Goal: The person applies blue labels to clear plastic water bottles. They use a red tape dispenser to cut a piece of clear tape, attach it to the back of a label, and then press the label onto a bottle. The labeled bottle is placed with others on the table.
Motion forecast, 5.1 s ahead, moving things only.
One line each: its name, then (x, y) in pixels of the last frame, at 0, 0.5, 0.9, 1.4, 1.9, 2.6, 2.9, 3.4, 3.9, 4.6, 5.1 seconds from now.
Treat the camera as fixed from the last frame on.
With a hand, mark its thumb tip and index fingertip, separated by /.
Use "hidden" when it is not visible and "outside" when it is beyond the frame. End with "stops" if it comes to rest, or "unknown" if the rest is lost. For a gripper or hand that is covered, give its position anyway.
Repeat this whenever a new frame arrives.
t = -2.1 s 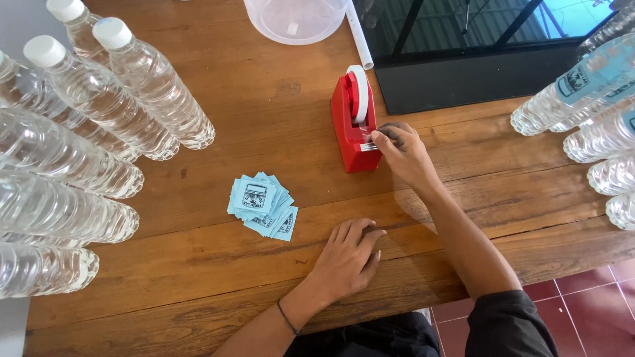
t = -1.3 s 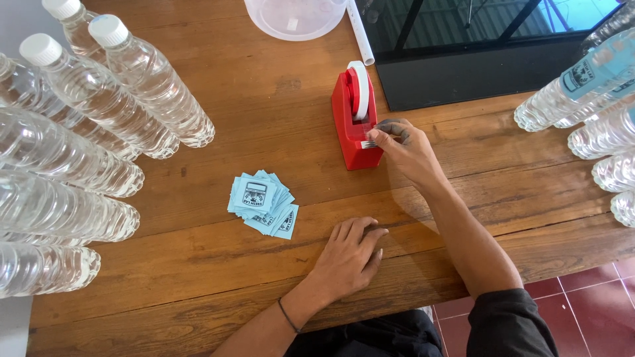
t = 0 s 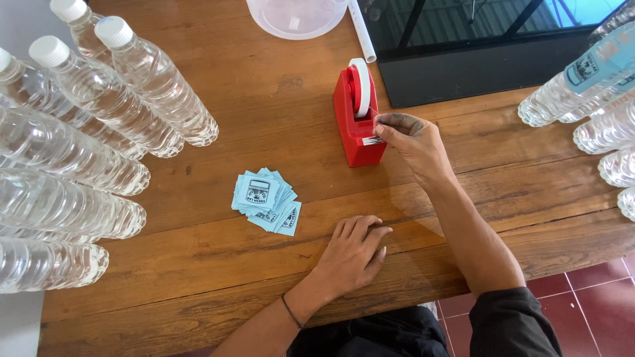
strip of clear tape: (374, 121) (371, 123) (371, 125) (373, 137) (379, 158) (379, 168) (380, 171) (380, 175) (377, 176) stops
left hand: (381, 249)/(387, 230) (382, 249)/(387, 230) (382, 249)/(386, 232) (381, 250)/(387, 231) (381, 251)/(386, 231) (382, 251)/(386, 232) (382, 252)/(386, 233) (381, 252)/(386, 233) (382, 252)/(385, 234) (365, 214)/(364, 207) (375, 201)/(372, 203)
right hand: (377, 128)/(376, 119) (376, 129)/(389, 105) (377, 132)/(388, 114) (378, 150)/(390, 129) (385, 176)/(399, 149) (385, 186)/(398, 164) (387, 190)/(400, 167) (388, 198)/(402, 175) (384, 202)/(397, 179) (378, 205)/(391, 181) (377, 206)/(389, 181)

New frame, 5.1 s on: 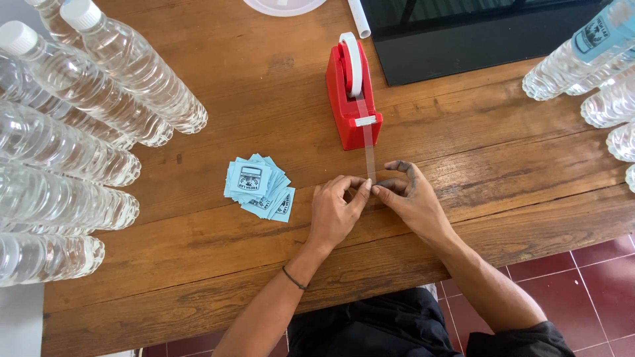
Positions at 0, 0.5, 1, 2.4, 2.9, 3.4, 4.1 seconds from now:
left hand: (371, 184)/(368, 187) (373, 184)/(370, 188) (374, 185)/(371, 191) (367, 188)/(365, 199) (368, 184)/(372, 218) (377, 193)/(366, 194) (371, 200)/(369, 199)
right hand: (373, 189)/(386, 163) (386, 174)/(387, 161) (367, 164)/(365, 170) (368, 167)/(366, 169) (373, 166)/(371, 172) (371, 162)/(370, 174) (366, 161)/(371, 166)

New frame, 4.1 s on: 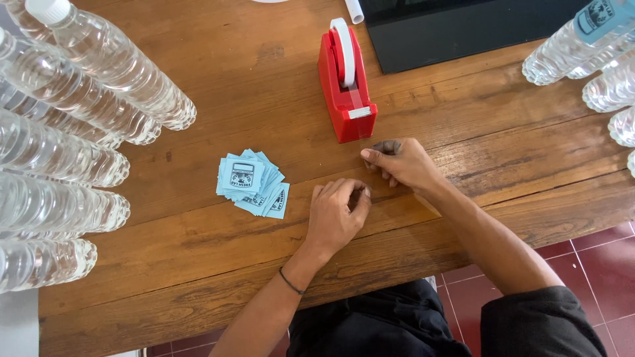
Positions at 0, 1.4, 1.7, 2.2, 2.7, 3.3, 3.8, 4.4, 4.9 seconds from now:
strip of clear tape: (364, 155) (366, 161) (367, 169) (368, 189) (371, 196) (365, 176) (366, 174) (367, 177) (382, 138)
blue paper label: (241, 175) (241, 175) (241, 175) (241, 175) (241, 175) (243, 176) (238, 173) (223, 161) (323, 174)
left hand: (368, 194)/(366, 193) (360, 192)/(360, 191) (350, 187)/(351, 188) (357, 192)/(354, 188) (275, 167)/(288, 164) (240, 171)/(217, 165) (234, 173)/(222, 178) (221, 174)/(214, 172) (324, 191)/(318, 180)
right hand: (362, 153)/(367, 159) (370, 157)/(375, 166) (379, 159)/(385, 180) (374, 180)/(387, 207) (388, 198)/(394, 217) (373, 189)/(379, 189) (375, 185)/(381, 188) (378, 184)/(381, 190) (369, 197)/(378, 140)

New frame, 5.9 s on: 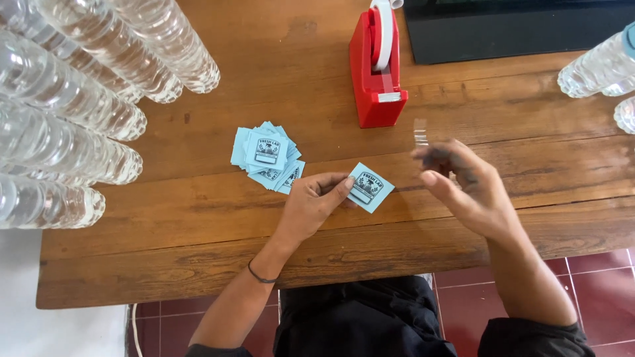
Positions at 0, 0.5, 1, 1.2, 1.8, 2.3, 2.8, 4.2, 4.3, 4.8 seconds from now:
strip of clear tape: (421, 134) (379, 197) (367, 192) (366, 193) (366, 194) (366, 194) hidden hidden hidden hidden
blue paper label: (368, 187) (377, 200) (378, 202) (378, 202) (378, 201) (379, 199) (373, 195) (348, 183) (348, 182) (356, 181)
left hand: (353, 184)/(361, 180) (366, 197)/(375, 185) (370, 202)/(377, 191) (371, 201)/(378, 188) (370, 202)/(379, 188) (371, 203)/(377, 189) (362, 188)/(368, 187) (329, 184)/(331, 183) (330, 180)/(332, 179) (342, 179)/(343, 178)
right hand: (422, 178)/(416, 154) (398, 207)/(391, 214) (386, 209)/(383, 213) (384, 212)/(383, 213) (389, 210)/(390, 209) (389, 210)/(392, 210) (384, 215)/(389, 211) (393, 210)/(390, 174) (388, 206)/(383, 171) (362, 184)/(367, 192)

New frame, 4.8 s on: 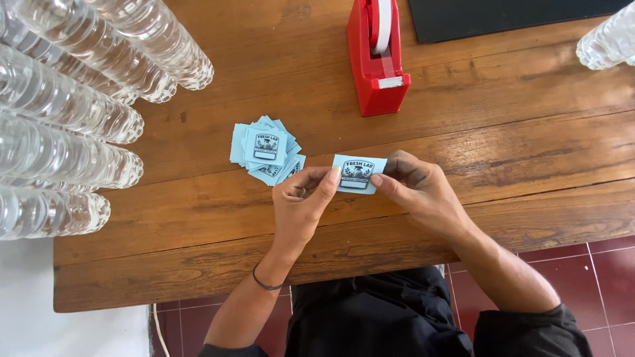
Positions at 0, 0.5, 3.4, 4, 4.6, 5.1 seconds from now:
blue paper label: (357, 175) (386, 160) (425, 137) (421, 152) (413, 171) (390, 165)
clear water bottle with white cap: hidden hidden (18, 235) (154, 232) (323, 166) (348, 157)
left hand: (342, 173)/(344, 172) (301, 158)/(314, 161) (90, 223)/(13, 231) (189, 258)/(181, 205) (303, 179)/(316, 133) (330, 152)/(343, 126)
right hand: (363, 177)/(369, 185) (401, 165)/(412, 169) (436, 141)/(435, 133) (437, 154)/(440, 157) (432, 171)/(430, 175) (400, 163)/(408, 176)

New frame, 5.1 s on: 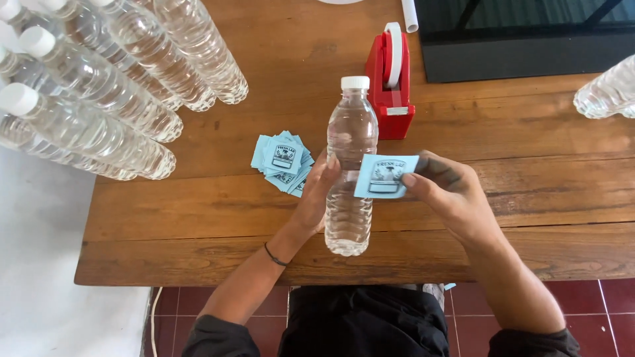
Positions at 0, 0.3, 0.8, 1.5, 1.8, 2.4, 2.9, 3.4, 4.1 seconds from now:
strip of clear tape: (350, 176) (337, 174) (338, 178) (338, 179) hidden hidden hidden hidden hidden
blue paper label: (386, 177) (369, 175) (369, 178) stops
clear water bottle with white cap: (351, 169) (358, 180) stops
left hand: (335, 163)/(351, 142) (340, 171)/(358, 153) (330, 167)/(356, 151) (327, 186)/(357, 152) (339, 187)/(360, 150) (331, 180)/(360, 152) (358, 188)/(364, 156) (364, 182)/(366, 156) (358, 183)/(365, 157)
right hand: (395, 175)/(401, 188) (379, 172)/(390, 187) (379, 177)/(391, 187) (377, 176)/(386, 186) (376, 175)/(385, 185) (377, 177)/(388, 187) stops

